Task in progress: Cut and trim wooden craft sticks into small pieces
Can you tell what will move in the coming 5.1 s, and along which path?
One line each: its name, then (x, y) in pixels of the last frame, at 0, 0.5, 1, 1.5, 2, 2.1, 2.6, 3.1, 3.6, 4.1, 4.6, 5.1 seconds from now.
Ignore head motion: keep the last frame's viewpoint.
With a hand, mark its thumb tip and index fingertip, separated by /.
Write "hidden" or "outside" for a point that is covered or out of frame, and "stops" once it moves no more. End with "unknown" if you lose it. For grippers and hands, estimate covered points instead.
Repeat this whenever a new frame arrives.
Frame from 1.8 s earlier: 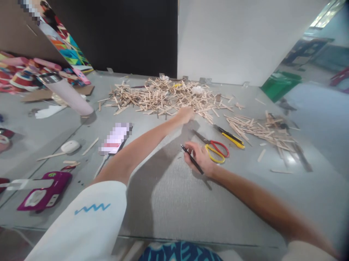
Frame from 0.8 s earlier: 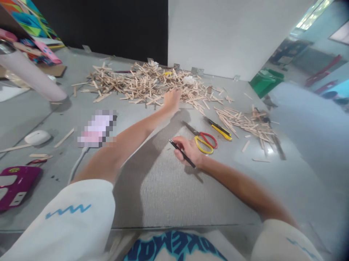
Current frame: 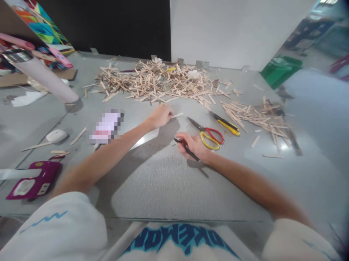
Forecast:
black pen: (187, 150) (187, 148) (188, 146) (195, 146) (193, 149) (193, 149) (192, 150) (191, 146) (192, 148) (191, 148) (193, 150) (192, 151)
wooden craft stick: (177, 116) (172, 145) (174, 149) (173, 149) (173, 152) (172, 152) (170, 155) (172, 152) stops
left hand: (171, 114)/(173, 116) (165, 145)/(168, 148) (167, 151)/(162, 155) (167, 152)/(169, 152) (165, 154)/(169, 153) (164, 153)/(170, 150) (153, 138)/(157, 129) (162, 154)/(170, 145) (167, 165)/(175, 159) (167, 163)/(173, 159) stops
right hand: (177, 144)/(173, 138) (178, 141)/(175, 136) (179, 140)/(176, 137) (175, 144)/(180, 147) (176, 147)/(180, 151) (176, 147)/(179, 151) (177, 147)/(179, 152) (176, 145)/(179, 152) (177, 144)/(179, 152) (176, 144)/(179, 152) (177, 145)/(179, 152) (177, 145)/(175, 148)

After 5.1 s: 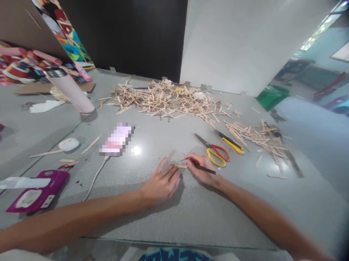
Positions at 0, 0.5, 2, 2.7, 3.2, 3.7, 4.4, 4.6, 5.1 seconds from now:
black pen: (201, 167) (200, 167) (204, 163) stops

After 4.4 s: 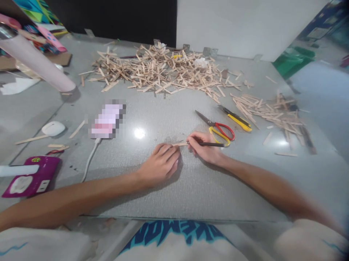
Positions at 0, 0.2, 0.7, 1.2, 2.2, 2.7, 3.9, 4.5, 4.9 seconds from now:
right hand: (187, 138)/(188, 145) (188, 138)/(188, 144) (188, 136)/(188, 143) (187, 138)/(188, 138) (187, 135)/(190, 135) (183, 142)/(192, 146) (183, 143)/(195, 151) stops

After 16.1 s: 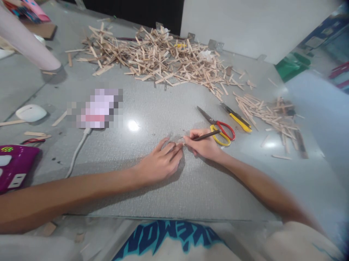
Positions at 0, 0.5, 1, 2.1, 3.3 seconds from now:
black pen: (203, 136) (203, 136) (207, 135) (170, 137) (170, 137)
left hand: (179, 159)/(181, 152) (178, 159)/(182, 152) (178, 158)/(182, 152) (197, 98)/(199, 90) unknown
right hand: (181, 137)/(194, 146) (180, 137)/(194, 148) (181, 134)/(189, 141) (246, 93)/(195, 106) (195, 129)/(182, 120)

